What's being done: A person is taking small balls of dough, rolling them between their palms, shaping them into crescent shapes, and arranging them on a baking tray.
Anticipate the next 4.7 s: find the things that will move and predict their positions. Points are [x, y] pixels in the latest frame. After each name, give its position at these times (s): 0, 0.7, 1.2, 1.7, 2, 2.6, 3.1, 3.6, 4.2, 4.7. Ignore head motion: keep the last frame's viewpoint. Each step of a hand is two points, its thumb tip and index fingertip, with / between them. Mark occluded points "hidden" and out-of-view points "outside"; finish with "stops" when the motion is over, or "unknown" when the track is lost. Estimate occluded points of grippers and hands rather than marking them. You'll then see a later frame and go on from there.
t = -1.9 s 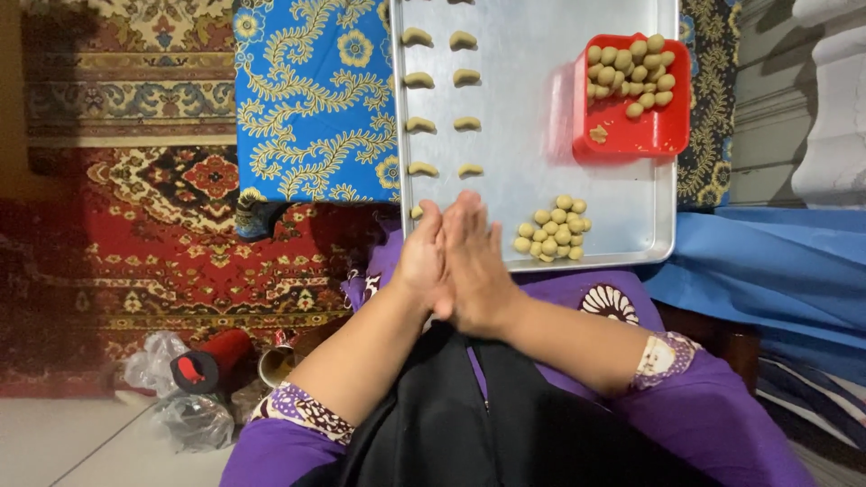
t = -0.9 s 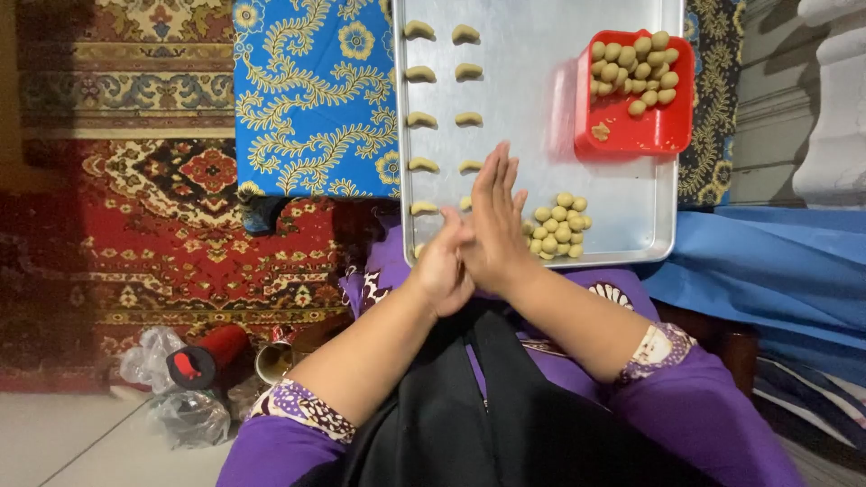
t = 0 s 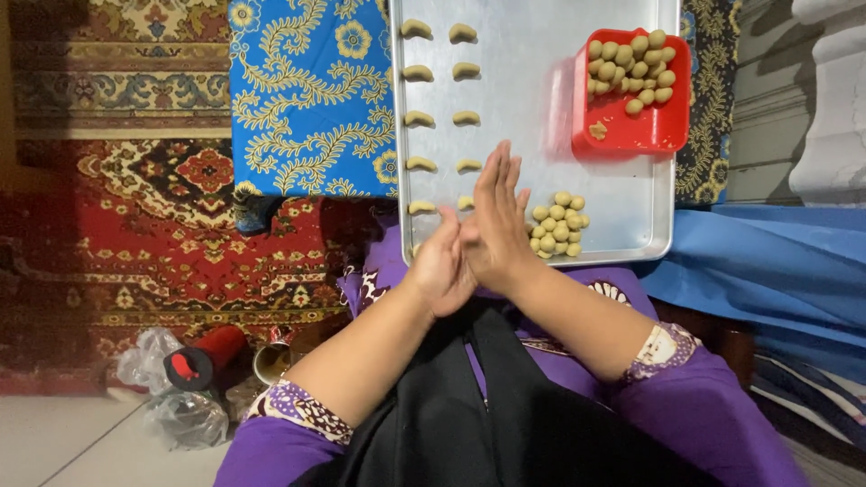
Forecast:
left hand: [452, 195]/[507, 202] [437, 196]/[486, 189] [411, 200]/[479, 187] [410, 184]/[502, 168] [416, 197]/[483, 181] [411, 205]/[481, 190] [414, 202]/[492, 191] [416, 225]/[484, 179] [410, 201]/[488, 189] [408, 196]/[483, 190]
right hand: [453, 225]/[492, 156] [440, 310]/[468, 204] [452, 286]/[481, 186] [438, 242]/[496, 157] [432, 301]/[466, 198] [451, 210]/[505, 149] [454, 260]/[490, 157] [436, 259]/[489, 155] [435, 300]/[459, 197] [440, 241]/[477, 165]

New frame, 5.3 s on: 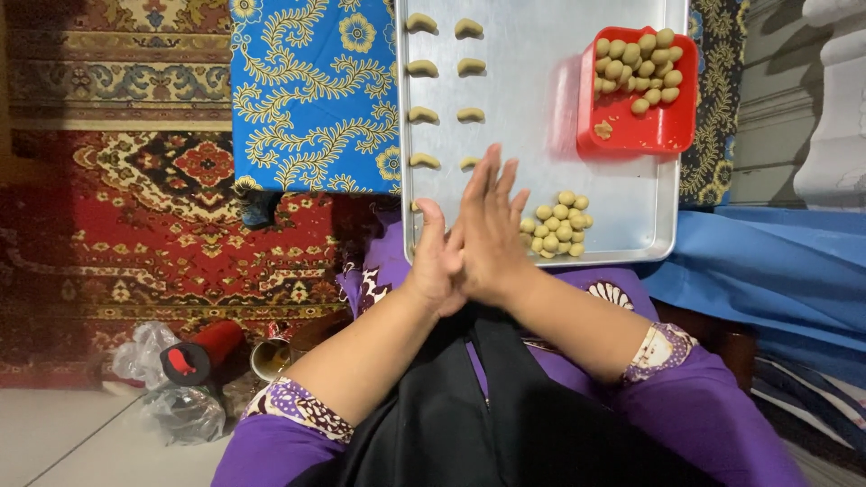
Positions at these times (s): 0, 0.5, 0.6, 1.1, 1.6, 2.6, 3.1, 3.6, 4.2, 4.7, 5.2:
small dough piece: hidden [459, 258] [456, 264] [458, 247] [466, 243] [469, 224] [470, 215] [463, 233] [475, 242] stops
left hand: [414, 189]/[500, 184] [416, 196]/[487, 200] [414, 204]/[484, 207] [397, 195]/[481, 186] [421, 188]/[447, 180] [447, 206]/[445, 179] [412, 189]/[413, 169] [382, 179]/[382, 163] [393, 176]/[391, 164] [393, 175]/[393, 163] [390, 169]/[392, 156]
right hand: [446, 274]/[484, 164] [444, 279]/[477, 168] [441, 295]/[469, 178] [448, 272]/[466, 199] [463, 249]/[461, 232] [462, 237]/[455, 234] [476, 216]/[472, 206] [469, 234]/[465, 223] [495, 242]/[488, 227] [473, 253]/[469, 240] [522, 239]/[524, 216]

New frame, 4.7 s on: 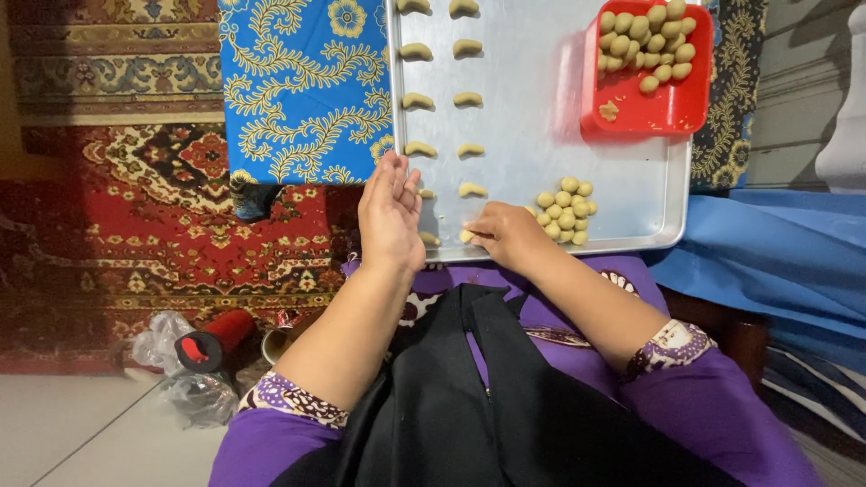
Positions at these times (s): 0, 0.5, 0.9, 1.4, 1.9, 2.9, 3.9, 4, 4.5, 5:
small dough piece: hidden hidden hidden hidden hidden hidden [559, 222] [533, 249] hidden hidden
cluster of pale dough balls: [564, 212] [564, 212] [564, 212] [564, 212] [552, 221] [609, 219] [631, 220] stops
left hand: [384, 166]/[386, 153] [381, 160]/[384, 145] [393, 180]/[391, 166] [402, 209]/[391, 191] [417, 214]/[404, 195] [409, 220]/[392, 190] [515, 184]/[530, 190] [523, 184]/[563, 201] [488, 193]/[557, 191] [515, 201]/[569, 215]
right hand: [473, 242]/[468, 228] [522, 227]/[523, 204] [556, 231]/[560, 213] [551, 208]/[569, 177] [545, 209]/[574, 169] [512, 236]/[518, 214] [551, 234]/[562, 218] [535, 268]/[541, 239] [500, 282]/[526, 211] [511, 280]/[553, 183]

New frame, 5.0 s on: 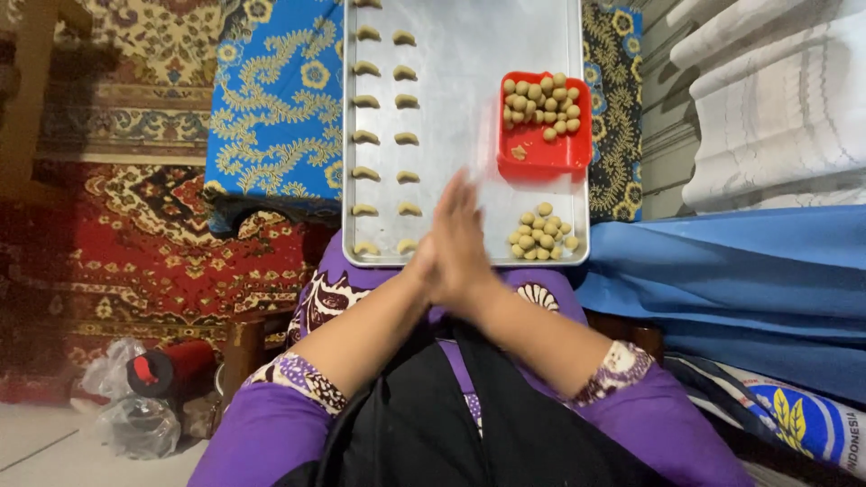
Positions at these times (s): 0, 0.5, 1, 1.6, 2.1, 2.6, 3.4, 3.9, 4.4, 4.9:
left hand: [434, 202]/[477, 214] [427, 200]/[476, 194] [413, 220]/[481, 203] [405, 195]/[490, 205] [422, 225]/[485, 203] [408, 272]/[459, 205] [411, 200]/[480, 209] [402, 205]/[477, 209] [423, 228]/[483, 213] [409, 191]/[487, 203]
right hand: [426, 263]/[455, 181] [424, 249]/[464, 189] [422, 243]/[467, 169] [436, 252]/[464, 192] [428, 246]/[482, 171] [433, 249]/[459, 191] [417, 283]/[435, 208] [429, 248]/[475, 177] [432, 232]/[463, 181] [406, 306]/[427, 223]

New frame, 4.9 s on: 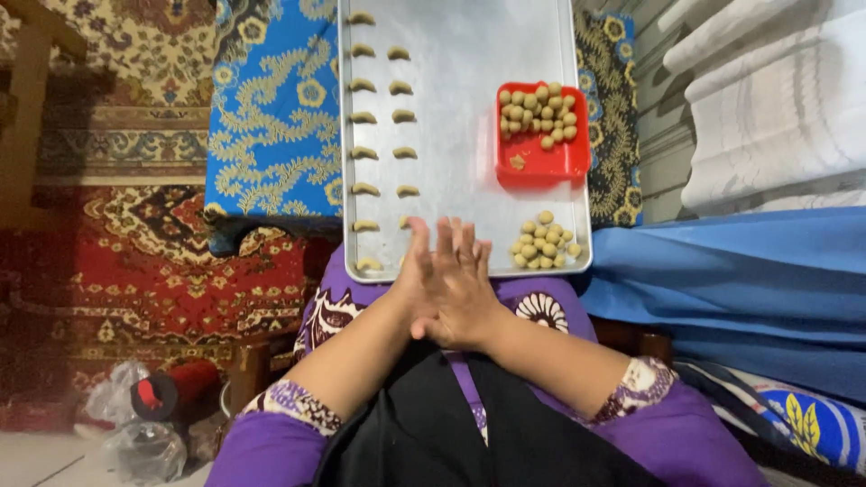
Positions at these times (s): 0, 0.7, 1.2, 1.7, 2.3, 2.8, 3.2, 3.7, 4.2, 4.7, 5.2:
left hand: [408, 203]/[486, 211] [418, 249]/[476, 243] [410, 207]/[487, 224] [412, 205]/[499, 220] [405, 199]/[474, 203] [414, 192]/[481, 204] [408, 209]/[475, 203] [423, 238]/[482, 212] [412, 213]/[487, 214] [406, 209]/[480, 207] [421, 213]/[485, 212]
right hand: [410, 319]/[427, 235] [432, 258]/[453, 193] [414, 306]/[424, 228] [433, 242]/[464, 184] [411, 306]/[418, 226] [430, 253]/[451, 193] [437, 245]/[467, 184] [435, 257]/[474, 175] [421, 299]/[442, 217] [432, 262]/[467, 197] [439, 240]/[477, 180]

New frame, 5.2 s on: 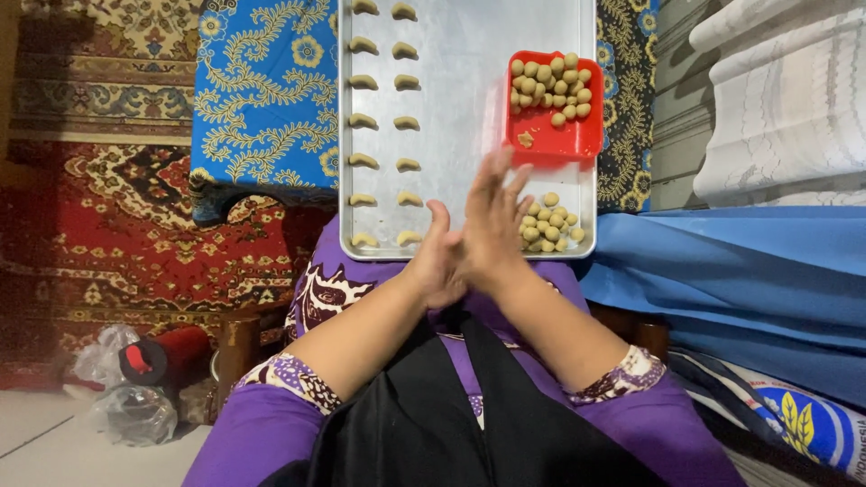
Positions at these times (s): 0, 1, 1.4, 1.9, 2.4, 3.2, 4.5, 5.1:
small dough piece: hidden hidden hidden hidden hidden hidden [447, 105] [440, 25]
left hand: [426, 196]/[493, 197] [405, 187]/[478, 183] [406, 193]/[475, 191] [407, 197]/[472, 192] [405, 177]/[470, 169] [408, 186]/[482, 202] [406, 153]/[405, 141] [400, 156]/[402, 149]
right hand: [443, 225]/[487, 163] [430, 281]/[458, 194] [417, 284]/[449, 201] [433, 234]/[478, 163] [405, 280]/[448, 195] [425, 255]/[463, 167] [448, 109]/[453, 100] [443, 29]/[447, 15]

